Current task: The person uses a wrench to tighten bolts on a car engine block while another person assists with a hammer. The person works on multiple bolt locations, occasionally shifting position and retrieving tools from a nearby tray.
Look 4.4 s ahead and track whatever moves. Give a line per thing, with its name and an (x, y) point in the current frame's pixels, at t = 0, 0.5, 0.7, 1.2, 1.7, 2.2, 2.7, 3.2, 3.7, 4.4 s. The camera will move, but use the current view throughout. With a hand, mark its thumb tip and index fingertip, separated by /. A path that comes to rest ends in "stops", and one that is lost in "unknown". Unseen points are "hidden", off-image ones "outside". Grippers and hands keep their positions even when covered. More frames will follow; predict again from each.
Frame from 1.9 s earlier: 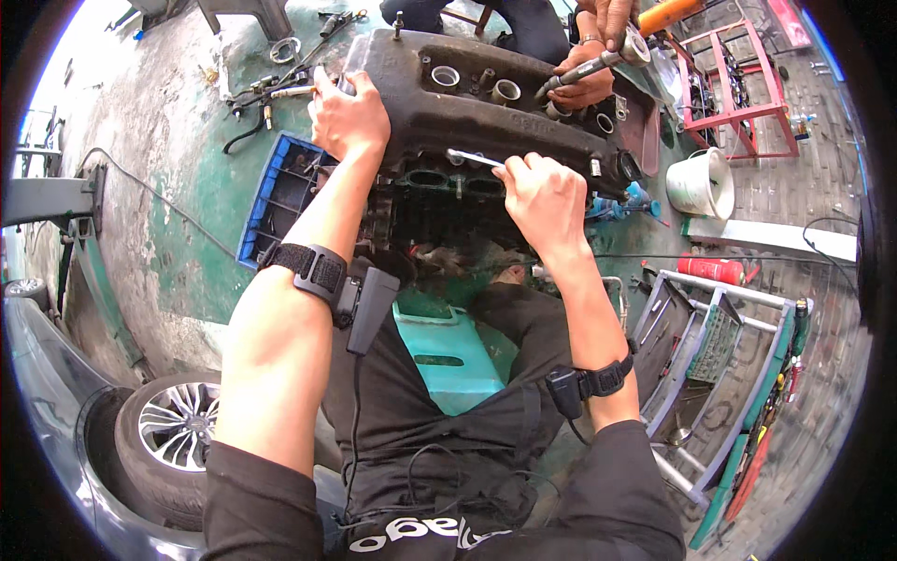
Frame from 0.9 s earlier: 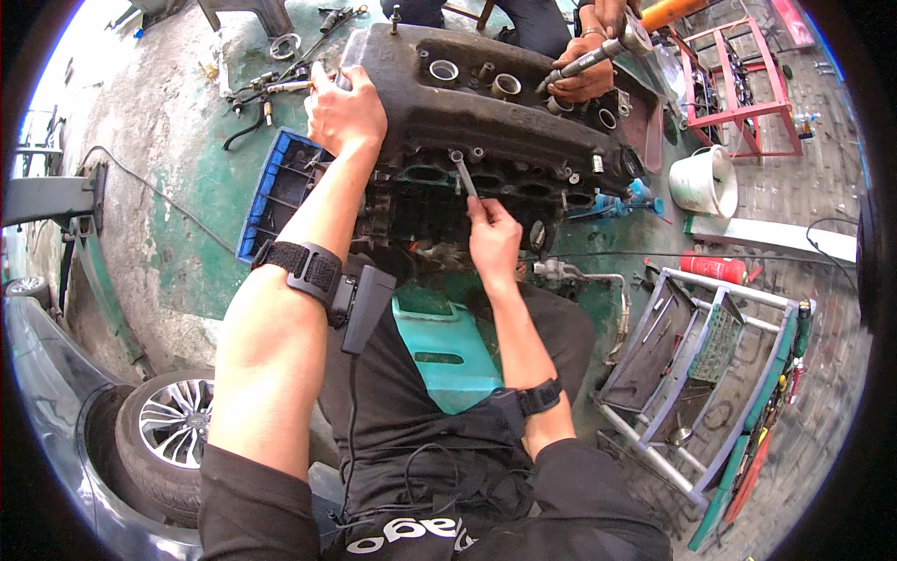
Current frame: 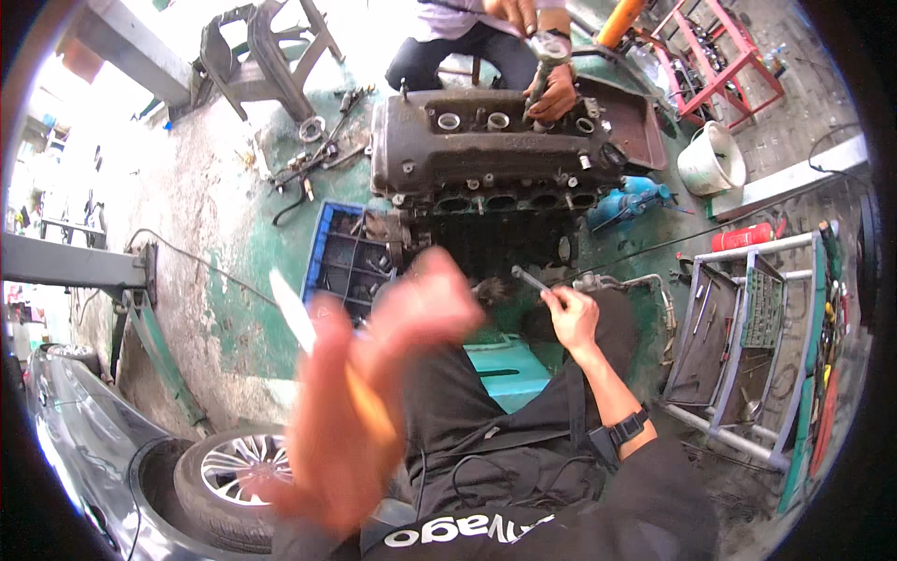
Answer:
silver wrench: (534, 282) (553, 315) (554, 316) (548, 319) (550, 321) (547, 321) (544, 319) (525, 284) (494, 208) (494, 190)
cigarette: (311, 337) outside outside outside outside (242, 386) (249, 306) (274, 201) (341, 146) hidden
right hand: (546, 293)/(554, 296) (560, 325)/(565, 326) (562, 326)/(567, 327) (554, 327)/(560, 329) (557, 328)/(563, 329) (554, 327)/(561, 326) (552, 326)/(560, 326) (535, 298)/(538, 301) (504, 223)/(506, 230) (509, 199)/(514, 201)

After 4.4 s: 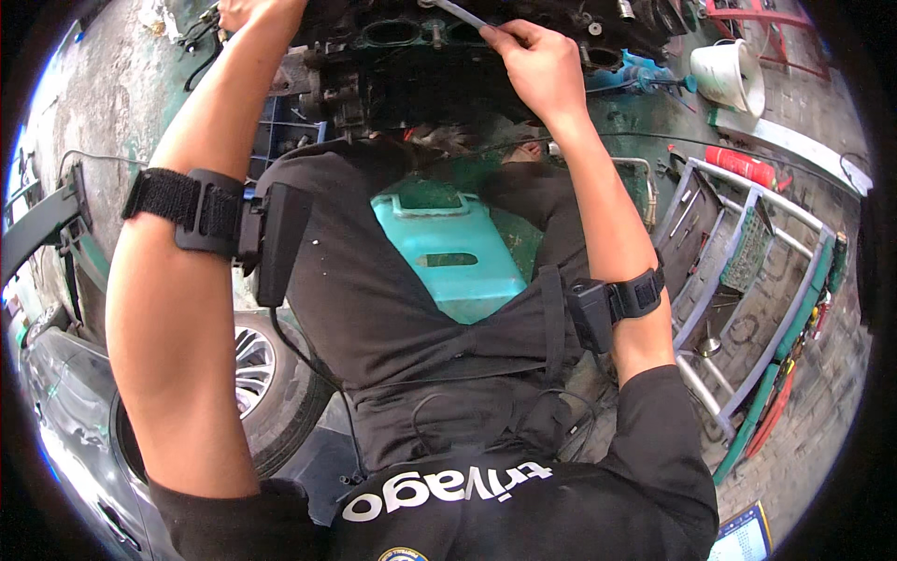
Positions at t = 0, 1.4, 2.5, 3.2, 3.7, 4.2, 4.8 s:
silver wrench: (464, 15) (466, 13) (463, 28) (452, 38) (456, 37) outside (448, 39)
right hand: (487, 31)/(494, 35) (491, 18)/(511, 26) (485, 41)/(492, 51) (465, 60)/(468, 76) (468, 54)/(473, 68) outside (461, 61)/(457, 77)

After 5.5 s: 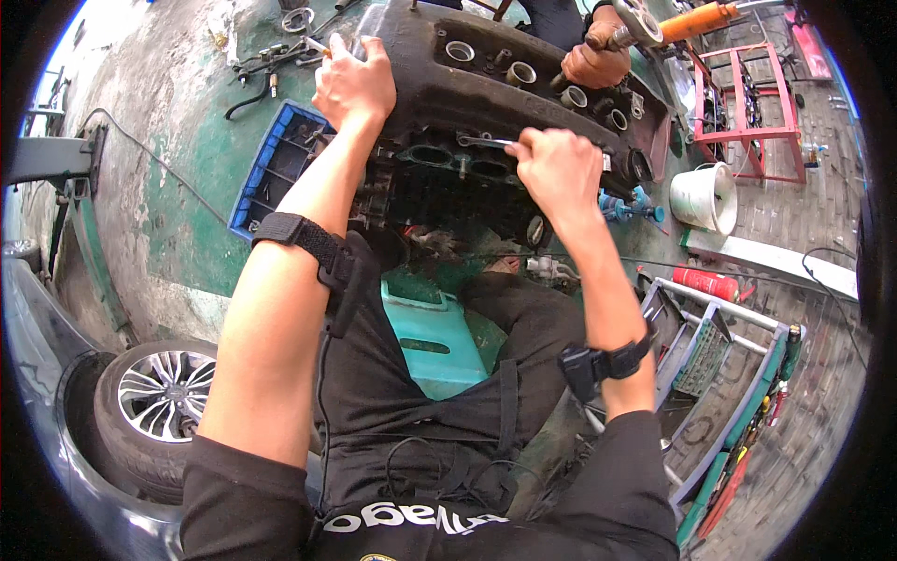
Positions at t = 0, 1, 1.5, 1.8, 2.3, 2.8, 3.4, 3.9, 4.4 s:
silver wrench: (492, 142) (469, 166) (488, 137) (476, 172) (476, 167) (479, 139) (466, 172) (480, 173) (495, 135)
cigarette: (317, 45) (317, 45) (317, 46) (318, 46) (317, 45) (315, 47) (317, 49) (335, 55) (338, 53)
left hand: (368, 35)/(332, 35) (366, 38)/(333, 39) (367, 37)/(335, 42) (368, 39)/(334, 41) (369, 39)/(335, 41) (368, 40)/(334, 41) (367, 42)/(334, 42) (379, 52)/(347, 52) (381, 46)/(346, 45)
right hand: (517, 146)/(528, 152) (472, 184)/(466, 196) (507, 131)/(519, 140) (487, 193)/(486, 204) (482, 187)/(478, 194) (496, 139)/(511, 147) (470, 196)/(467, 199) (486, 191)/(484, 203) (508, 129)/(524, 125)

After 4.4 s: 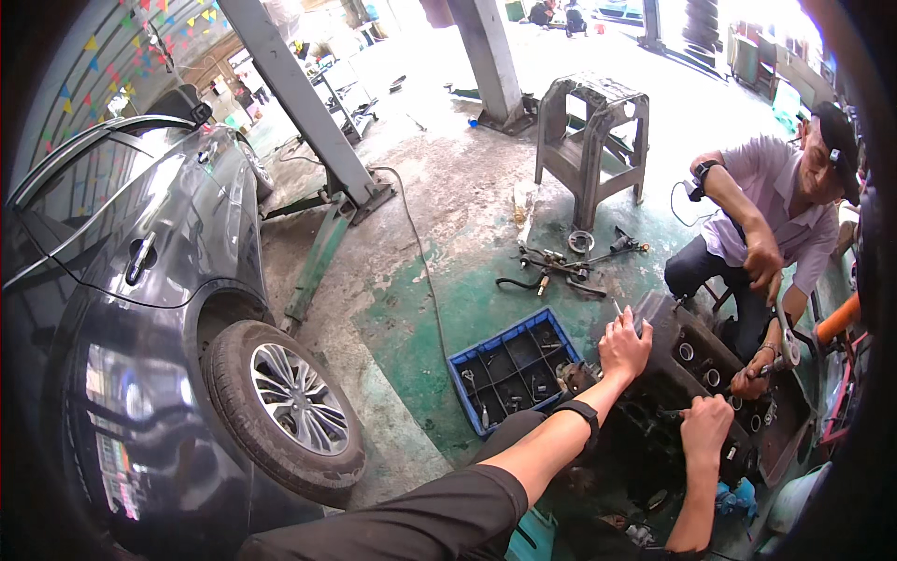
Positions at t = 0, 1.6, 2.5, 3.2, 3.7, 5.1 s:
silver wrench: (677, 412) (674, 411) (649, 425) (727, 528) hidden (661, 428)
right hand: (686, 411)/(696, 412) (685, 407)/(687, 412) (651, 440)/(644, 453) (717, 544)/(706, 550) outside (666, 441)/(664, 450)

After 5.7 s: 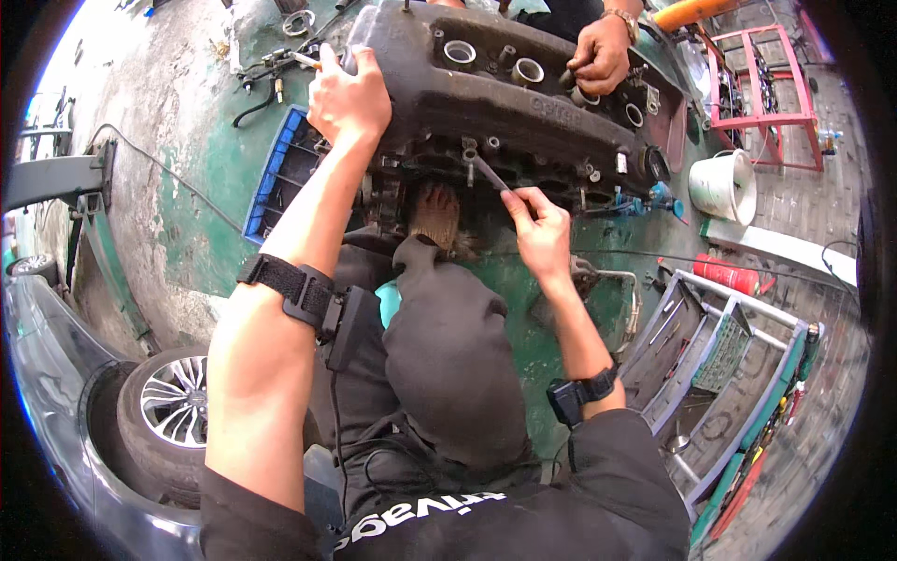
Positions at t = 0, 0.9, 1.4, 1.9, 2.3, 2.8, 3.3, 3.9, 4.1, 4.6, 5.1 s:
silver wrench: (492, 175) (484, 172) (480, 170) (474, 173) (492, 161) (458, 167) (481, 167) (500, 143) (492, 151) (473, 169) (484, 167)
cigarette: (307, 60) (303, 60) (316, 60) (410, 129) (326, 116) (303, 151) (322, 142) (320, 145) (319, 144) (403, 155) (377, 162)
left hand: (361, 48)/(322, 49) (358, 46)/(322, 50) (382, 68)/(345, 42) (436, 138)/(440, 95) (390, 126)/(353, 85) (377, 156)/(327, 125) (362, 153)/(351, 141) (363, 153)/(351, 139) (365, 154)/(350, 140) (426, 165)/(425, 146) (412, 172)/(409, 143)
right hand: (505, 195)/(510, 198) (480, 137)/(487, 138) (491, 194)/(489, 202) (479, 194)/(481, 203) (510, 175)/(517, 181) (481, 181)/(497, 186) (487, 191)/(487, 202) (522, 148)/(539, 149) (480, 132)/(485, 127) (483, 192)/(487, 202) (498, 186)/(504, 202)

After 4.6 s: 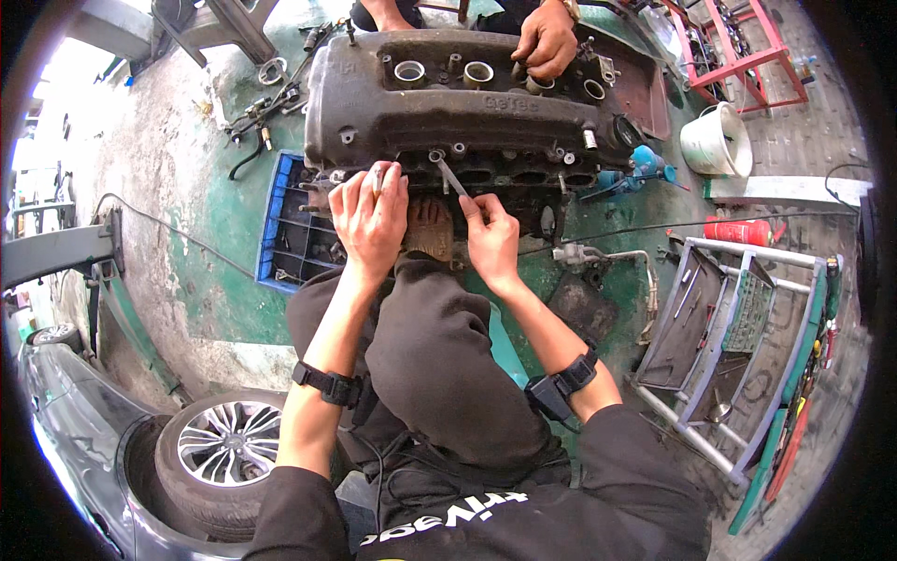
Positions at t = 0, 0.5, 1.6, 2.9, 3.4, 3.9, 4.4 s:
cigarette: (378, 178) (355, 189) outside hidden hidden hidden hidden
left hand: (402, 183)/(396, 165) (390, 192)/(380, 166) outside (326, 151)/(270, 139) (340, 176)/(295, 167) (353, 172)/(303, 164) (360, 166)/(309, 162)
right hand: (465, 198)/(472, 207) (477, 189)/(488, 203) (472, 199)/(475, 210) (470, 204)/(477, 207) (475, 196)/(479, 194) (480, 193)/(485, 196) (462, 150)/(467, 148)

